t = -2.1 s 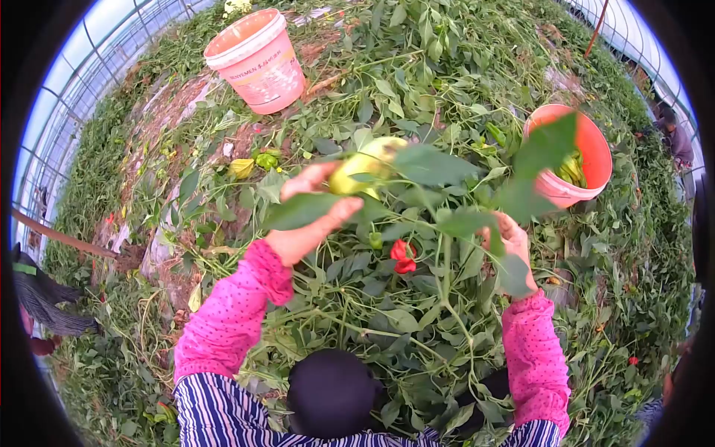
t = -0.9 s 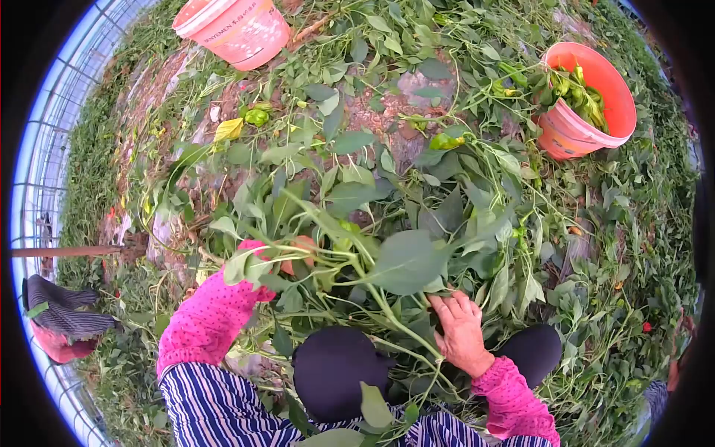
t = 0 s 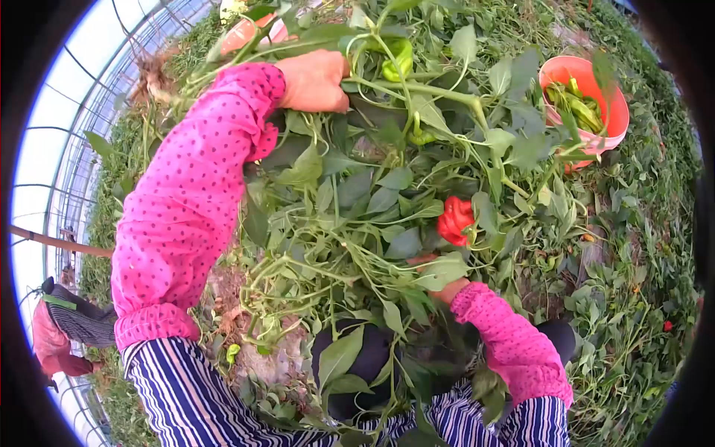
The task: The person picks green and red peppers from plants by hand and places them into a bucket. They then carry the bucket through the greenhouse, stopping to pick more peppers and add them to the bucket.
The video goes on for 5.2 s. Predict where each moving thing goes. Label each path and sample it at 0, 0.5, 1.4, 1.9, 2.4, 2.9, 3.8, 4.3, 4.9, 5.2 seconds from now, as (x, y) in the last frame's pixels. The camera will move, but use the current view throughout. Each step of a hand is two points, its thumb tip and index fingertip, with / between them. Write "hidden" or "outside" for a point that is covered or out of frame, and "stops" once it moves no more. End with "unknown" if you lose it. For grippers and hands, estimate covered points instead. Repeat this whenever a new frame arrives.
uprooted pepper plant: (408, 95) (330, 192) (333, 197) stops
long light green pepper: hidden (356, 167) (356, 167) (371, 190) (372, 227) (330, 218) hidden hidden hidden hidden
curled green pepper: (398, 60) (330, 202) (319, 217) stops
large yellow-green pepper: hidden (451, 198) hidden hidden hidden hidden hidden (438, 200) (430, 212) (439, 214)
left hand: (343, 105)/(339, 93) (311, 208)/(302, 193) (322, 255)/(316, 241) (323, 254)/(316, 243) (327, 247)/(316, 235) (314, 241)/(306, 230) (310, 234)/(300, 216) (304, 229)/(295, 208) stops
right hand: (413, 277)/(409, 255) (431, 298)/(425, 276) (346, 204)/(346, 199) (346, 222)/(339, 215) (357, 251)/(353, 244) (346, 242)/(341, 234) (435, 211)/(439, 193) (433, 188)/(426, 196) (411, 191)/(407, 194) (414, 198)/(418, 188)

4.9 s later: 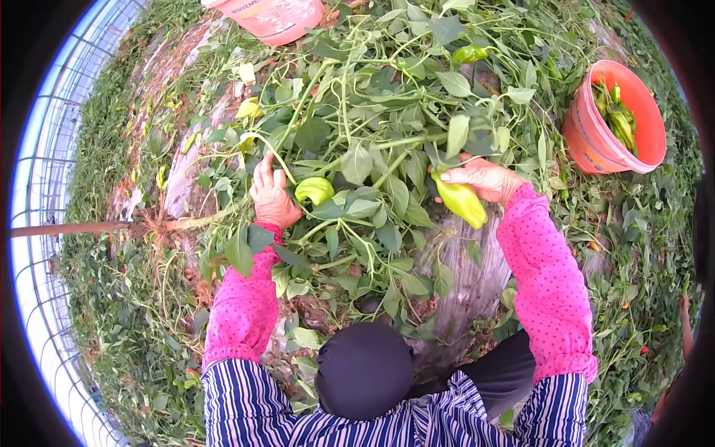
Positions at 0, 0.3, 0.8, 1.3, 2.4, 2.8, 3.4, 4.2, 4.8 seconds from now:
uprooted pepper plant: (330, 168) (330, 168) (330, 168) (330, 168) (337, 208) (356, 257) (428, 280) (438, 307) (424, 323)
large yellow-green pepper: (460, 201) (457, 195) (518, 319) (383, 200) hidden hidden hidden hidden hidden
left hand: (296, 191)/(283, 171) (294, 194)/(285, 169) (296, 193)/(289, 172) (299, 195)/(292, 180) (340, 273)/(329, 246) (343, 290)/(344, 277) (346, 249)/(356, 224) (391, 280)/(403, 268) (383, 255)/(394, 246)
right hand: (441, 172)/(430, 172) (430, 172)/(434, 159) (495, 298)/(500, 296) (328, 226)/(326, 222) unknown

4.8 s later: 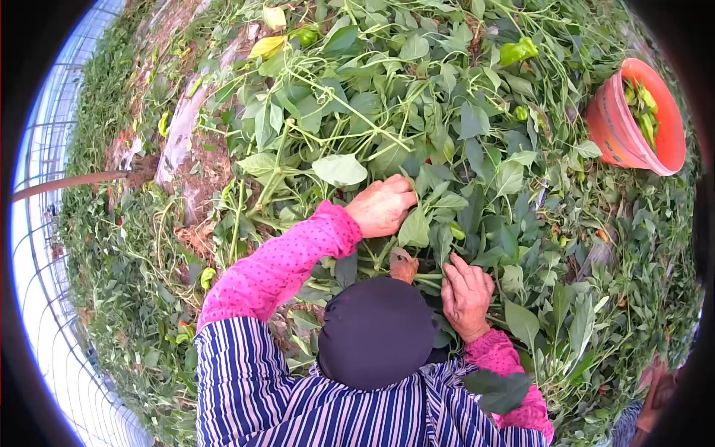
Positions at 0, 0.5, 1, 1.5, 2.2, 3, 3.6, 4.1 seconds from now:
uprooted pepper plant: (436, 285) (430, 277) (432, 274) (430, 272) (429, 270) (443, 255) (401, 191) hidden
red pepper: (427, 152) (427, 152) (428, 153) (428, 135) hidden hidden hidden hidden
uprooted pepper plant: (341, 151) (364, 116) (357, 115) (357, 115) (357, 115) (361, 131) (381, 4) (365, 100)
left hand: (401, 206)/(413, 198) (402, 112)/(412, 89) (428, 165)/(416, 144) (417, 134)/(413, 130) (404, 170)/(412, 153) (424, 190)/(418, 161) (349, 55)/(364, 11) (330, 200)/(338, 172)
right hand: (447, 282)/(449, 265) (448, 277)/(450, 260) (446, 276)/(450, 259) (447, 276)/(450, 260) (445, 273)/(447, 255) (441, 292)/(440, 253) (326, 168)/(336, 143) (369, 268)/(342, 233)

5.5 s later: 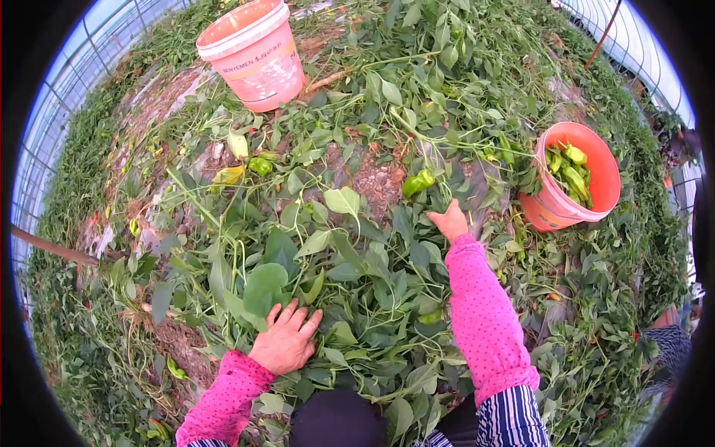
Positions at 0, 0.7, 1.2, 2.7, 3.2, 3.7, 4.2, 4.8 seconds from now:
uprooted pepper plant: (324, 274) (347, 249) (307, 251) (352, 307) (348, 310) (350, 310) (353, 308) (360, 303)
slender green pepper: hidden (437, 183) (437, 183) (557, 208) hidden hidden hidden hidden
plump green pepper: hidden hidden hidden (437, 250) (424, 253) (494, 275) (566, 168) hidden
left hand: (312, 344)/(318, 312) (388, 221)/(386, 171) (314, 251)/(320, 229) (314, 357)/(328, 332) (316, 358)/(329, 336) (315, 358)/(328, 335) stops
right hand: (429, 215)/(452, 204) (339, 298)/(343, 285) (436, 206)/(438, 205) (565, 211)/(556, 210) (433, 270)/(412, 252) (497, 251)/(500, 249) (567, 164)/(562, 175) (478, 146)/(475, 147)

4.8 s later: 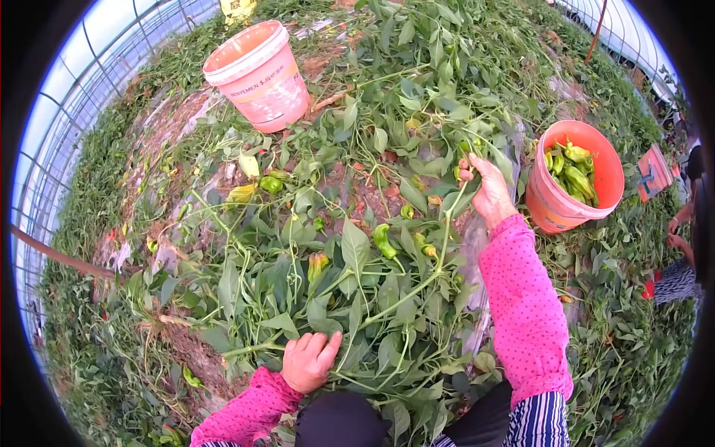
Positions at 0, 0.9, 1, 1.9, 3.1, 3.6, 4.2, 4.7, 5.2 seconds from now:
uprooted pepper plant: (363, 307) (333, 326) (325, 332) (277, 280) (389, 282) (391, 249) (360, 309) (325, 316) (325, 316)
long wrinkled green pepper: hidden (394, 273) (366, 282) (302, 325) hidden hidden hidden hidden hidden
left hand: (326, 358)/(338, 334) (296, 312)/(303, 287) (310, 332)/(344, 310) (359, 335)/(347, 319) (364, 419)/(367, 342) (392, 359)/(399, 320) (365, 430)/(367, 400) outside/(234, 408) (179, 442)/(187, 399)
right hand: (472, 154)/(469, 155) (419, 346)/(414, 329) (406, 350)/(395, 335) (402, 293)/(399, 288) (557, 175)/(544, 184) (428, 336)/(420, 298) (383, 416)/(382, 389) (503, 443)/(507, 423) (533, 397)/(534, 401)

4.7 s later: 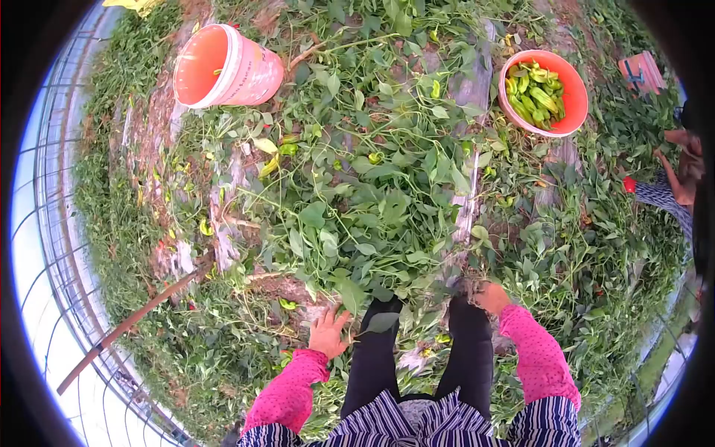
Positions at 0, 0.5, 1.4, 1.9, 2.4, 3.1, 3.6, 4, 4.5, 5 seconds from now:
pink bucket of green peppers: (543, 94) (543, 94) (543, 94) (543, 94) (543, 94) (547, 27) outside (530, 16) outside outside
left hand: (353, 337)/(348, 309) (333, 339)/(325, 317) (311, 203)/(314, 202) (362, 164)/(362, 167) (299, 19)/(294, 29) (351, 11)/(352, 20) (424, 37)/(423, 39) (446, 79)/(444, 74) (442, 69)/(438, 71) (421, 43)/(419, 48)
right hand: (476, 299)/(480, 287) (490, 273)/(493, 275) (545, 219)/(537, 224) (484, 182)/(481, 186) (555, 132)/(546, 140) (568, 38)/(564, 45) outside/(545, 2) (543, 0)/(539, 3) (481, 15)/(477, 18) (432, 33)/(425, 40)

